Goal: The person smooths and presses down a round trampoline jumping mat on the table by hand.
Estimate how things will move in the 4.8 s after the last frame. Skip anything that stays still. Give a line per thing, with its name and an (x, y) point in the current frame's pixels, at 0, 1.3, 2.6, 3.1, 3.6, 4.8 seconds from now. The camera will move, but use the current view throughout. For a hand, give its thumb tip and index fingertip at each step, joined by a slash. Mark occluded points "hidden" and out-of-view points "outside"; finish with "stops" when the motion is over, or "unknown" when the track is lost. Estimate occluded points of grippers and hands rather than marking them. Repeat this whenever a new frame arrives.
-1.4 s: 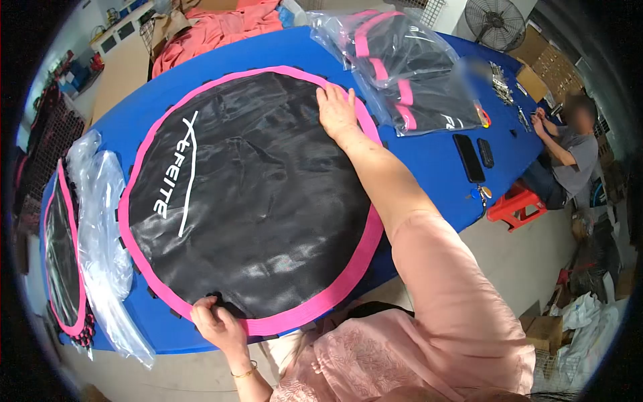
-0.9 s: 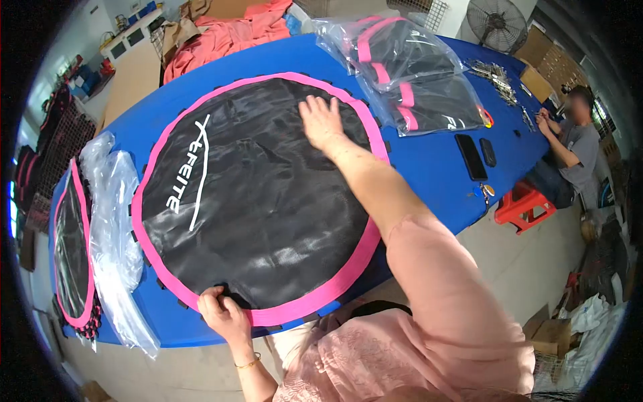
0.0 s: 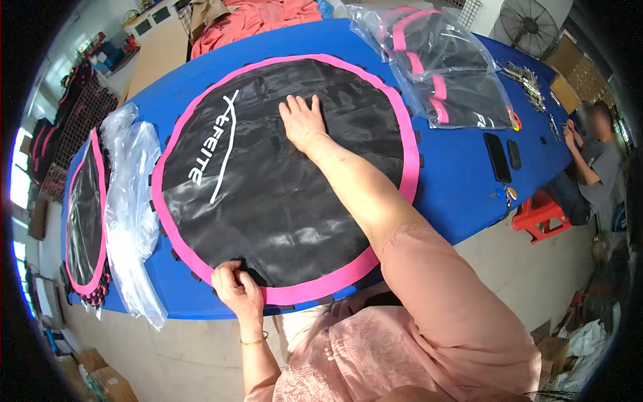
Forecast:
right hand: (290, 119)/(285, 102) (269, 129)/(261, 111) (293, 99)/(283, 80) (258, 118)/(251, 100) (278, 148)/(266, 126) (282, 103)/(269, 86)

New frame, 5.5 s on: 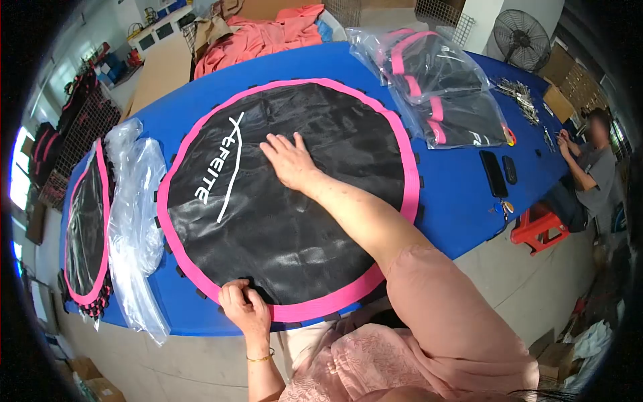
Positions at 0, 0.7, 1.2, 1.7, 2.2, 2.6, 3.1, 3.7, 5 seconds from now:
right hand: (280, 158)/(267, 140) (275, 214)/(253, 202) (307, 177)/(287, 157) (389, 159)/(375, 137) (304, 166)/(288, 149) (234, 207)/(220, 191) (291, 174)/(280, 150) (345, 154)/(340, 133) unknown

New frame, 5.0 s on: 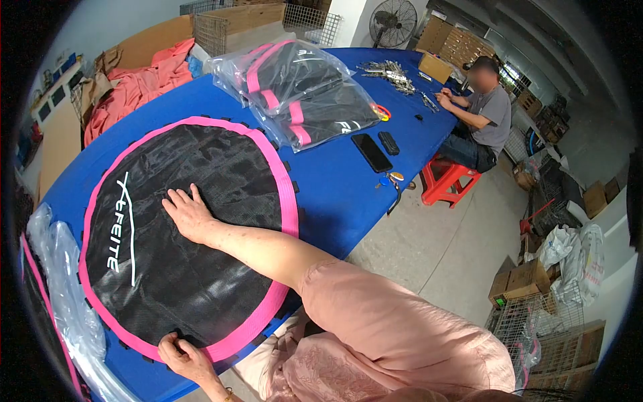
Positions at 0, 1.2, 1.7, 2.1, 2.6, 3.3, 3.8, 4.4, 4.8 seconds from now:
small black oval ring: (176, 333) (176, 333) (175, 333) (176, 333) (201, 312) (155, 298) (130, 288) (113, 282) (104, 279)
left hand: (178, 343)/(174, 337) (177, 342)/(174, 337) (178, 342)/(173, 336) (178, 341)/(174, 336) (212, 326)/(197, 313) (231, 314)/(208, 300) (144, 295)/(126, 288) (147, 260)/(134, 251) (112, 284)/(102, 279)

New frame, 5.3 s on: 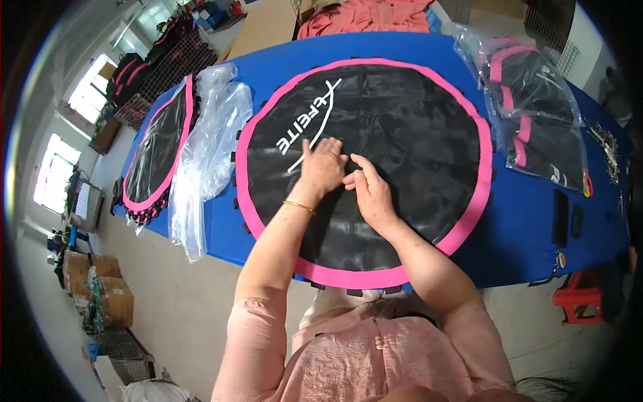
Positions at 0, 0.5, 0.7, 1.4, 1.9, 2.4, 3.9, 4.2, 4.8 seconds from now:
small black oval ring: (309, 156) (371, 170) (359, 181) (405, 158) hidden hidden (353, 174) (367, 206) (363, 213)
left hand: (343, 159)/(337, 142) (367, 188)/(367, 167) (357, 201)/(358, 179) (404, 180)/(402, 157) (339, 156)/(327, 141) (289, 170)/(273, 156) (350, 197)/(348, 172) (357, 230)/(362, 204) (351, 237)/(359, 212)
right hand: (358, 172)/(355, 157) (415, 160)/(413, 150) (457, 166)/(458, 155) (455, 175)/(457, 162) (455, 174)/(457, 162) (455, 174)/(458, 163) (454, 179)/(458, 167) stops

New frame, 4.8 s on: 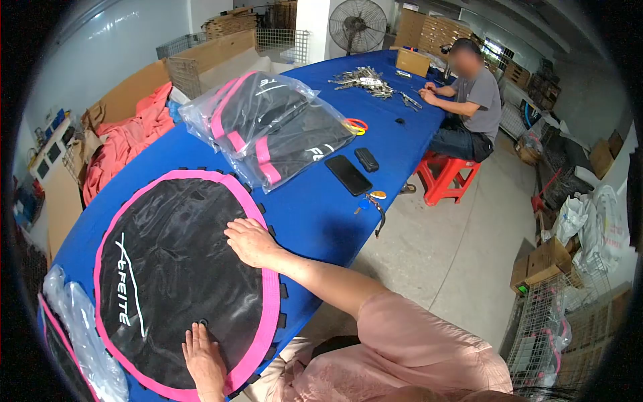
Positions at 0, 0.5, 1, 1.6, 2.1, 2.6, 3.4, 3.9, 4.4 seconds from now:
left hand: (213, 346)/(199, 326) (215, 349)/(200, 330) (214, 349)/(193, 328) (211, 348)/(190, 329) outside outside unknown

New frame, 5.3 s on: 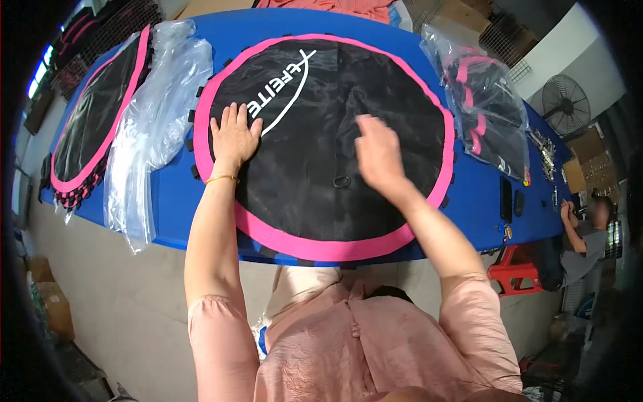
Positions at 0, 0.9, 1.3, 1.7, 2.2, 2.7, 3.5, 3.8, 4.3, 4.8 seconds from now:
right hand: (365, 140)/(363, 121) (350, 83)/(349, 63) (305, 96)/(304, 75) (376, 101)/(380, 81) (408, 114)/(415, 99) (408, 116)/(413, 101) (352, 85)/(357, 70) (326, 97)/(330, 79) (319, 128)/(322, 105) (318, 124)/(319, 102)

